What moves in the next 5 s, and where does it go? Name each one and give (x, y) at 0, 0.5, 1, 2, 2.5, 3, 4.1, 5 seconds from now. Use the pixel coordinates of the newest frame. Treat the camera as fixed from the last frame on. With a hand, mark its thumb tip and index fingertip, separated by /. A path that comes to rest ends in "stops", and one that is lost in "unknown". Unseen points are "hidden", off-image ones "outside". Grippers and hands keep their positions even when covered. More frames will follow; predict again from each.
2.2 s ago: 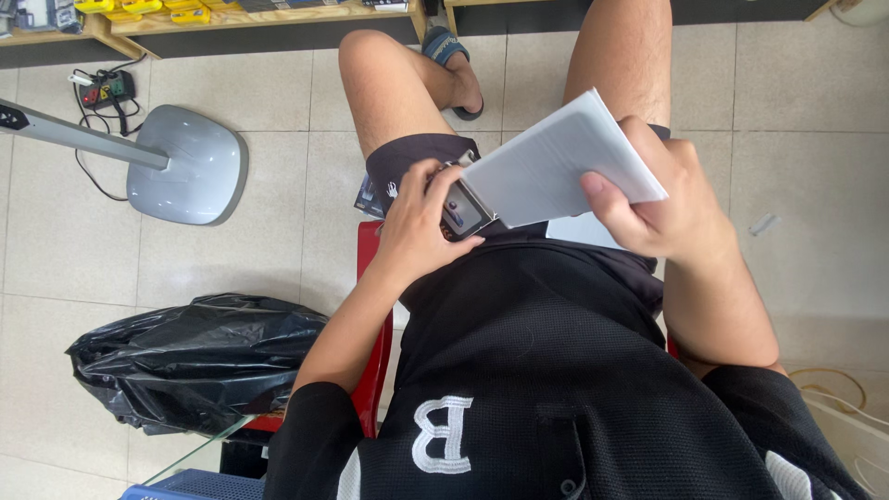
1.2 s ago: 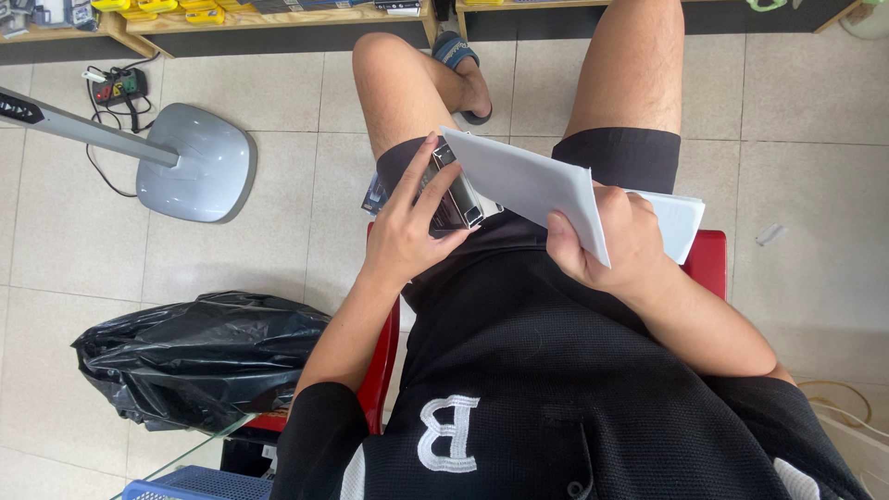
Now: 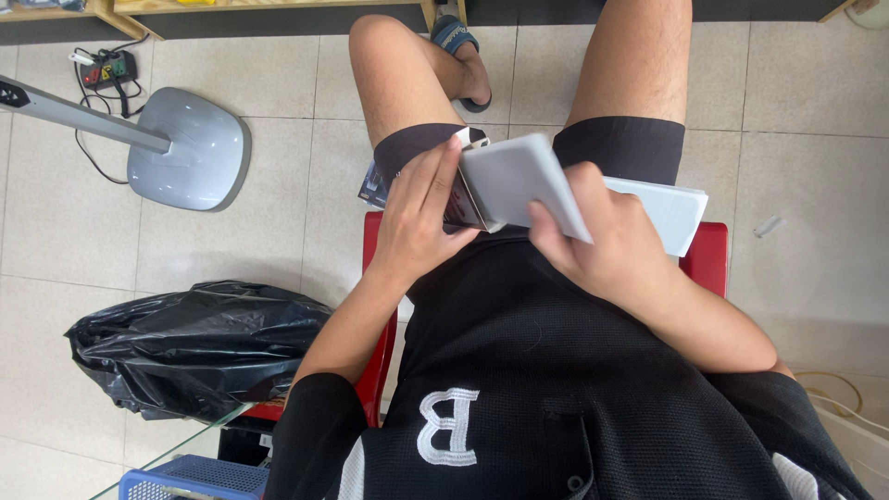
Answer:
black screen protector box: (463, 197) (483, 208) (467, 230) (495, 247) stops
white protector sleeve: (661, 214) (661, 214) (638, 206) hidden (572, 450) (529, 331) (375, 136) (470, 346)
dark glass screen protector: hidden hidden hidden hidden hidden (779, 180) (471, 142) (496, 154)
left hand: (482, 221)/(452, 139) (490, 246)/(479, 147) (471, 264)/(482, 185) (481, 230)/(484, 81) (507, 282)/(579, 206) (513, 232)/(556, 205) (394, 124)/(496, 56) (433, 134)/(529, 116)
right hand: (528, 212)/(557, 188) (583, 208)/(584, 151) (594, 179)/(592, 159) (574, 129)/(570, 88) (555, 246)/(566, 228) outside (492, 338)/(447, 274) (546, 303)/(473, 213)

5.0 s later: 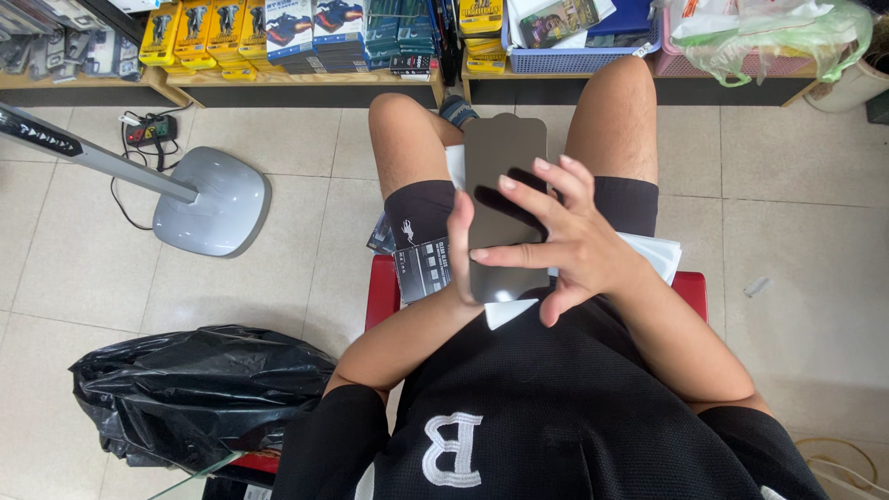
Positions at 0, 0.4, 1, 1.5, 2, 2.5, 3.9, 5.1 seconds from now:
black screen protector box: (425, 268) (425, 268) (425, 268) (425, 268) (425, 268) (425, 268) (479, 250) (495, 267)
white protector sleeve: (500, 308) (530, 205) (531, 228) (527, 236) (537, 229) (532, 232) (548, 260) hidden
dark glass screen protector: (506, 206) (561, 243) (705, 172) (708, 233) (673, 207) hidden hidden hidden
left hand: (452, 188)/(533, 177) (524, 220)/(584, 250) (539, 231)/(549, 215) (537, 243)/(532, 227) (543, 239)/(536, 207) (539, 234)/(533, 210) (493, 268)/(460, 198) (502, 294)/(493, 215)
right hand: (549, 335)/(485, 255) (603, 191)/(566, 130) (808, 159)/(809, 139) (832, 254)/(814, 213) (768, 216)/(782, 200) (582, 239)/(585, 220) (568, 277)/(602, 284) (554, 231)/(553, 203)

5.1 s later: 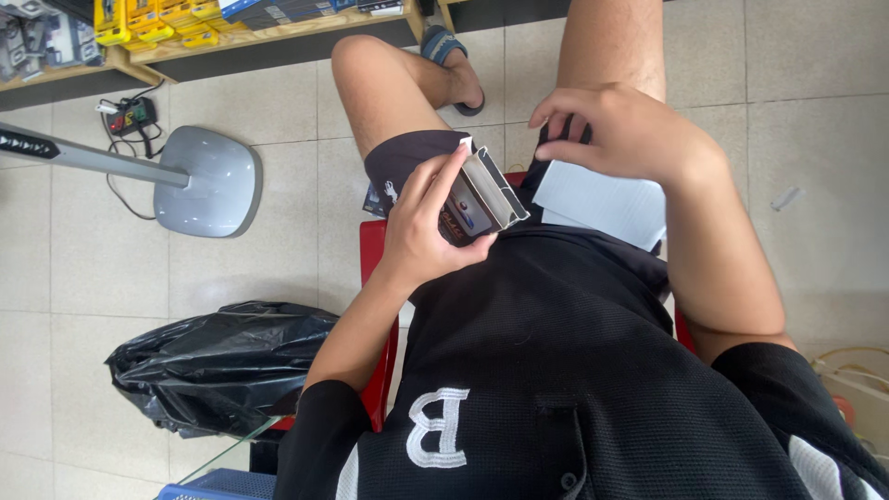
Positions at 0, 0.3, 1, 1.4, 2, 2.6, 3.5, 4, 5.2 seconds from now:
black screen protector box: (469, 206) (481, 213) (461, 229) stops
white protector sleeve: (600, 200) (603, 190) (447, 168) (434, 238) (480, 253) (480, 207) (364, 302) (389, 283) (413, 196)
dark glass screen protector: hidden hidden hidden hidden hidden (704, 83) (469, 136) (467, 124) (766, 67)
left hand: (487, 234)/(463, 148) (487, 243)/(477, 157) (539, 215)/(460, 80) (527, 246)/(534, 111) (511, 284)/(545, 193) (519, 220)/(565, 181) (400, 127)/(512, 94) (406, 123)/(494, 104) (504, 162)/(515, 140)
right hand: (536, 157)/(534, 125) (565, 174)/(558, 142) (533, 80)/(530, 71) (543, 232)/(534, 190) (543, 220)/(540, 195) (789, 28)/(797, 27) (526, 268)/(500, 191) (533, 286)/(460, 224) outside

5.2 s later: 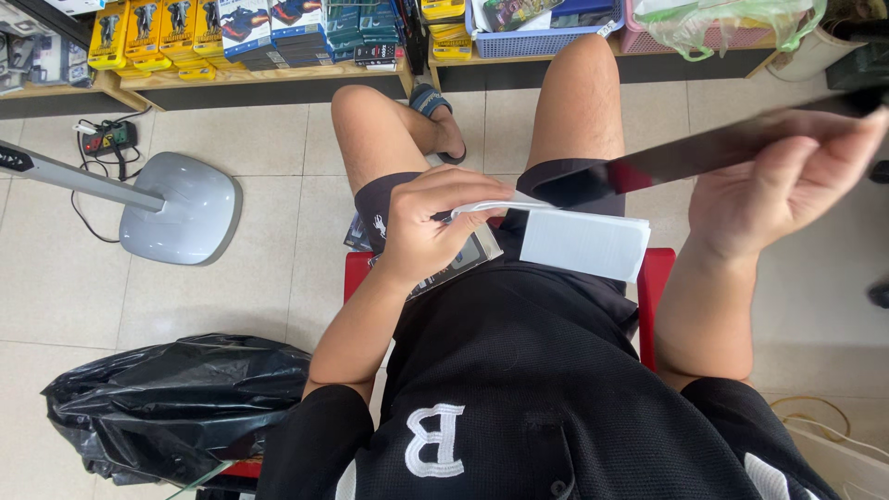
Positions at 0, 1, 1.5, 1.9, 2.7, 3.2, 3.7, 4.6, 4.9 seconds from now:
black screen protector box: (464, 257) (464, 257) (464, 257) (464, 257) (468, 235) (441, 216) (459, 229) (463, 252) (461, 243)
white protector sleeve: (493, 208) (500, 194) (511, 212) (514, 209) (551, 210) (561, 240) (525, 219) hidden hidden
dark glass screen protector: (702, 150) (631, 150) (553, 165) hidden hidden hidden hidden hidden hidden
white protector sleeve: (583, 244) (583, 244) (583, 244) (583, 244) (583, 244) hidden hidden (587, 226) (561, 182)
left hand: (495, 208)/(506, 190) (505, 201)/(502, 180) (514, 209)/(511, 196) (517, 208)/(515, 194) (484, 260)/(468, 178) (470, 239)/(424, 177) (487, 253)/(450, 181) (471, 287)/(458, 202) (489, 267)/(469, 168)
right hand: (794, 145)/(846, 113) (693, 154)/(772, 117) (587, 195)/(591, 145) (527, 227)/(534, 165) (595, 211)/(627, 198) (606, 249)/(650, 235) (539, 237)/(581, 210) (562, 200)/(567, 184) (585, 130)/(597, 112)

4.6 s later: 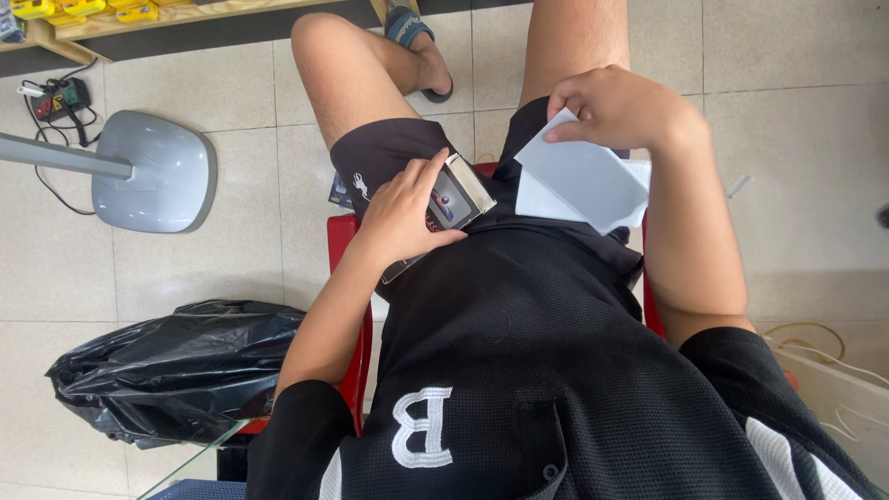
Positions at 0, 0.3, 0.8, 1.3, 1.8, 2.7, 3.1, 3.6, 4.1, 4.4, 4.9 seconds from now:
black screen protector box: (447, 206) (440, 200) (438, 205) (435, 212) (430, 222) stops
white protector sleeve: (581, 172) (545, 129) (440, 135) (480, 190) (491, 221) (495, 233) (504, 227) (485, 164) (482, 232) (438, 270) (445, 270)
dark glass screen protector: hidden hidden hidden hidden hidden hidden hidden (695, 135) (545, 193) (461, 128) (452, 119)
left hand: (460, 240)/(440, 149) (476, 221)/(445, 111) (513, 193)/(423, 57) (496, 231)/(524, 100) (500, 240)/(559, 154) (517, 217)/(580, 179) (524, 221)/(588, 157) (510, 143)/(551, 123) (502, 216)/(585, 177) (403, 139)/(505, 89) (389, 120)/(479, 32)
right hand: (554, 139)/(560, 119) (578, 54)/(592, 30) (514, 68)/(535, 74) (539, 206)/(525, 167) (533, 215)/(543, 179) (573, 170)/(578, 151) (569, 161)/(571, 146) outside/(872, 20) (584, 83)/(578, 61) (527, 266)/(487, 186) (478, 292)/(429, 243)

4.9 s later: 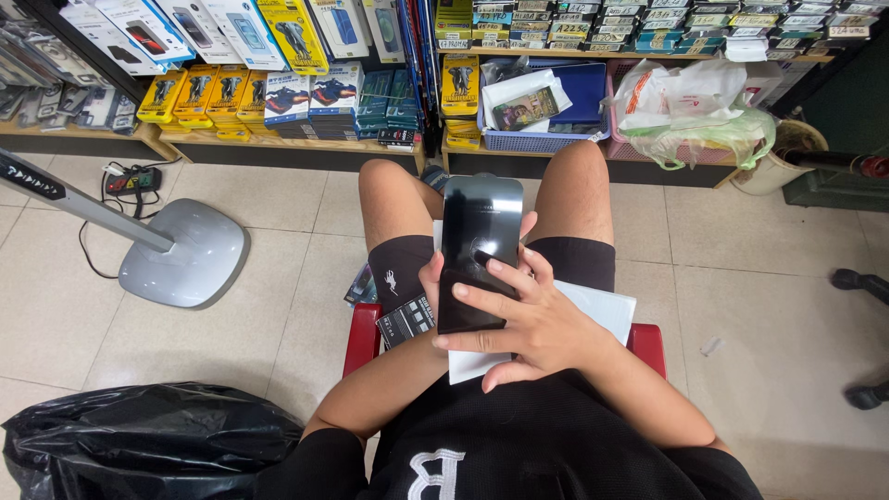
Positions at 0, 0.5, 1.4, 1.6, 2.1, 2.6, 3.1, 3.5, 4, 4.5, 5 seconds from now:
black screen protector box: (408, 321) (408, 321) (408, 321) (408, 321) (408, 321) (408, 321) (461, 319) (462, 305) (501, 278) (490, 286) (493, 294)
white protector sleeve: (469, 361) (498, 379) (511, 281) (511, 275) (510, 280) (497, 269) (527, 274) (554, 276) (588, 316) (568, 309) (549, 305)
dark glass screen protector: (479, 258) (532, 298) (671, 275) (665, 285) (609, 252) (537, 249) hidden hidden hidden hidden hidden
left hand: (433, 251)/(504, 208) (497, 276)/(562, 296) (507, 289)/(520, 275) (507, 286)/(505, 272) (511, 271)/(510, 249) (498, 263)/(495, 249) (489, 308)/(486, 278) (465, 330)/(469, 275) (496, 306)/(495, 234) (483, 309)/(467, 243) (490, 319)/(486, 255)
right hand: (481, 399)/(446, 349) (585, 279)/(525, 225) (747, 275)/(750, 262) (747, 294)/(753, 278) (659, 244)/(704, 227) (543, 278)/(554, 236) (544, 274)/(544, 259) (572, 270)/(585, 263) (636, 353)/(683, 353) (609, 329)/(661, 333) (567, 311)/(599, 301)

